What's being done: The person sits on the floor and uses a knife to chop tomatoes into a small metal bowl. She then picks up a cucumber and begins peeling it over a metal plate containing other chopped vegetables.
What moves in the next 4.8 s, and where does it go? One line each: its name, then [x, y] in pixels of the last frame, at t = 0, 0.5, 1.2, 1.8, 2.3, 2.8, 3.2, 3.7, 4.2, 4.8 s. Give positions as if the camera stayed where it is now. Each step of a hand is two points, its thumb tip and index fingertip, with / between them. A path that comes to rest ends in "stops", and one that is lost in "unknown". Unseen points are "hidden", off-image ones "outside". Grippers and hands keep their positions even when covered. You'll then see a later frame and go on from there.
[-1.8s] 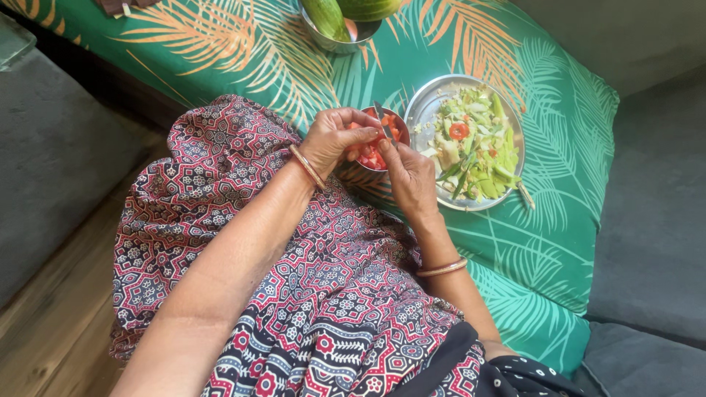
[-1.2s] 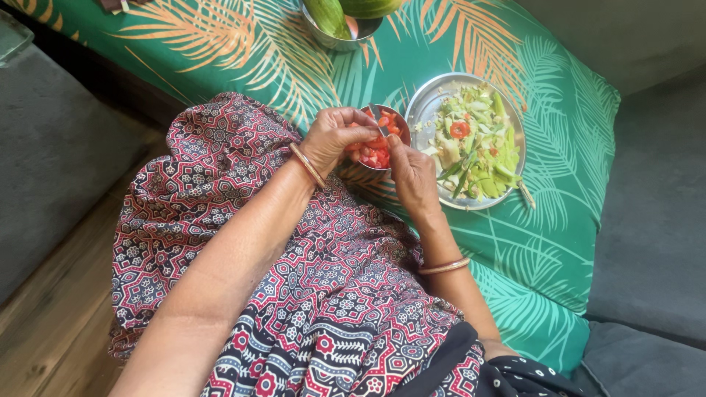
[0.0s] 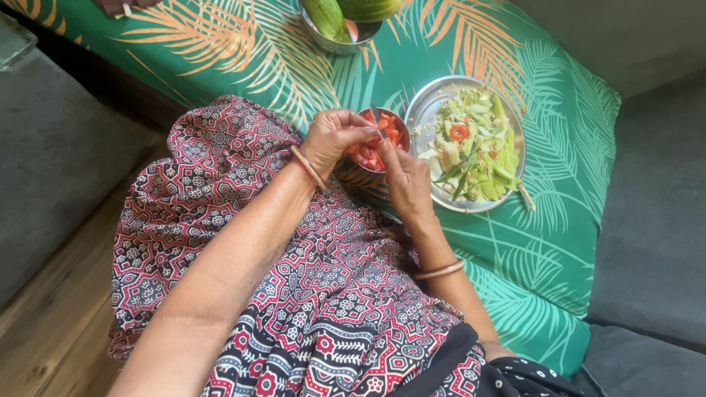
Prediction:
small kitchen knife: [379, 131] [378, 127] [378, 128] [382, 130] [381, 125] [387, 121] [384, 121] [391, 120] [382, 129] [383, 122]
red tomato piece: [372, 135] [370, 134] [370, 134] [373, 134] [379, 135] [383, 132] [381, 133] [387, 137] [376, 134] [382, 134]

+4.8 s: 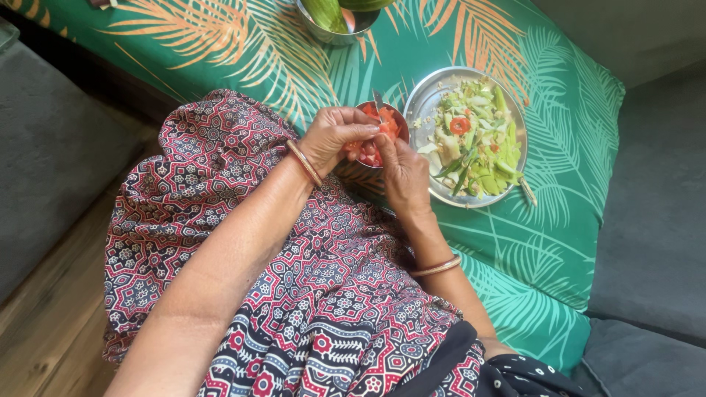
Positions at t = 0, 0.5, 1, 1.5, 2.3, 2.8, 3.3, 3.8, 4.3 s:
small kitchen knife: [381, 117] [375, 124] [380, 118] [386, 116] [383, 117] [367, 119] [376, 109] [378, 98] [368, 103]
red tomato piece: [379, 129] [368, 130] [378, 132] [382, 134] [377, 134] [367, 134] [352, 135] [357, 123] [358, 124]
left hand: [373, 128]/[377, 127] [371, 127]/[374, 125] [369, 131]/[375, 127] [371, 134]/[378, 127] [372, 134]/[377, 128] [370, 132]/[372, 130] [366, 121]/[370, 121] [368, 111]/[365, 115] [364, 116]/[364, 115]
right hand: [382, 137]/[376, 151] [380, 137]/[370, 147] [380, 140]/[374, 150] [377, 140]/[388, 159] [378, 141]/[387, 154] [376, 140]/[376, 148] [378, 127]/[372, 158] [382, 114]/[362, 120] [376, 119]/[364, 136]

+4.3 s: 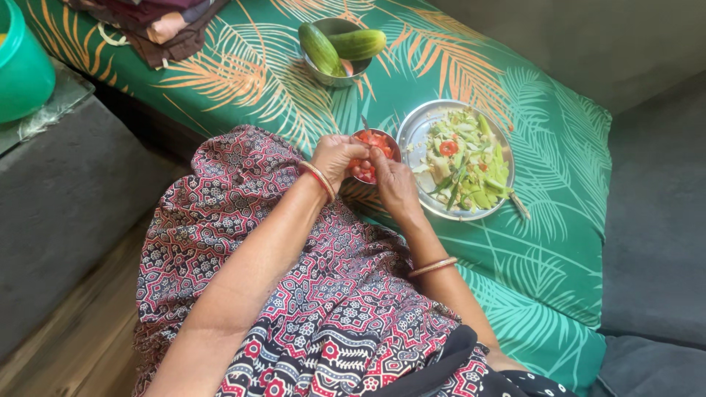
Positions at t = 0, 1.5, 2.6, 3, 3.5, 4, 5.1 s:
small kitchen knife: [370, 138] [379, 141] [402, 130] [368, 122] [403, 116] [390, 130] [378, 143]
red tomato piece: [363, 157] [361, 146] [358, 132] [344, 116] [357, 129] [365, 141] [375, 154]
left hand: [367, 150]/[368, 149] [368, 143]/[366, 144] [365, 132]/[370, 118] [352, 115]/[350, 109] [358, 129]/[353, 119] [359, 146]/[366, 129] [364, 152]/[367, 147]
right hand: [376, 151]/[368, 167] [379, 152]/[391, 165] [390, 157]/[391, 158] [369, 150]/[377, 147] [392, 137]/[391, 150] [377, 153]/[393, 169] [370, 162]/[372, 167]

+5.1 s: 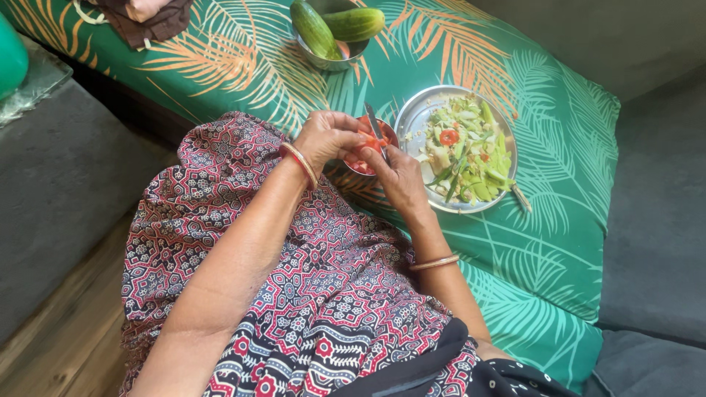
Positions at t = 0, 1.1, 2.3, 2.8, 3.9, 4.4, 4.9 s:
right hand: [368, 151]/[370, 155] [371, 142]/[367, 161] [374, 147]/[367, 165] [377, 144]/[372, 176] [368, 147]/[370, 164] [375, 138]/[372, 173] [367, 144]/[371, 149]

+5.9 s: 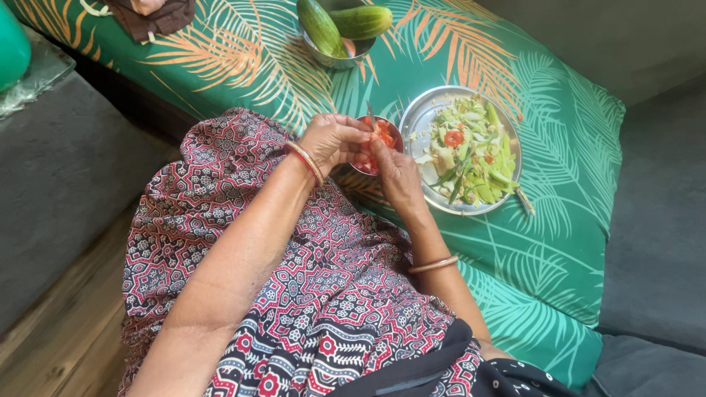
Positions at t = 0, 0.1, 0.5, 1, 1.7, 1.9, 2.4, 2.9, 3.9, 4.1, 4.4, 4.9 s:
small kitchen knife: [373, 127] [374, 127] [375, 124] [367, 130] [374, 127] [374, 128] [381, 125] [375, 128] [387, 123] [383, 121] [379, 129] [381, 123]
right hand: [378, 142]/[365, 152] [379, 142]/[369, 165] [373, 142]/[373, 162] [376, 144]/[368, 163] [380, 142]/[368, 159] [380, 142]/[370, 160] [380, 142]/[382, 166] [380, 139]/[372, 171] [380, 142]/[390, 168] [380, 142]/[384, 164] [381, 142]/[374, 155] [377, 142]/[376, 158]

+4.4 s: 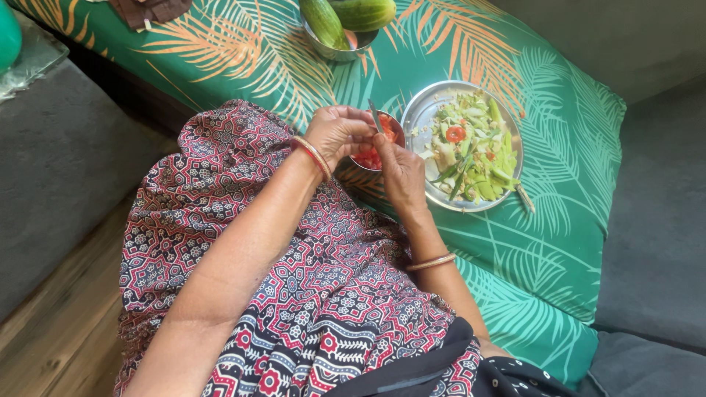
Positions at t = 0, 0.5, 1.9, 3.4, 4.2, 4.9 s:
small kitchen knife: [378, 124] [381, 117] [419, 92] [404, 92] [481, 167] [400, 110]
green chili: [461, 174] [461, 174] hidden hidden [473, 181] [386, 133]
left hand: [372, 125]/[371, 119] [372, 127]/[373, 117] [366, 68]/[386, 95] [344, 93]/[381, 108] [409, 138]/[402, 87] [382, 140]/[379, 124]
right hand: [380, 137]/[372, 150] [377, 137]/[374, 153] [401, 116]/[406, 124] [405, 115]/[407, 109] [470, 195]/[479, 196] [393, 144]/[402, 142]

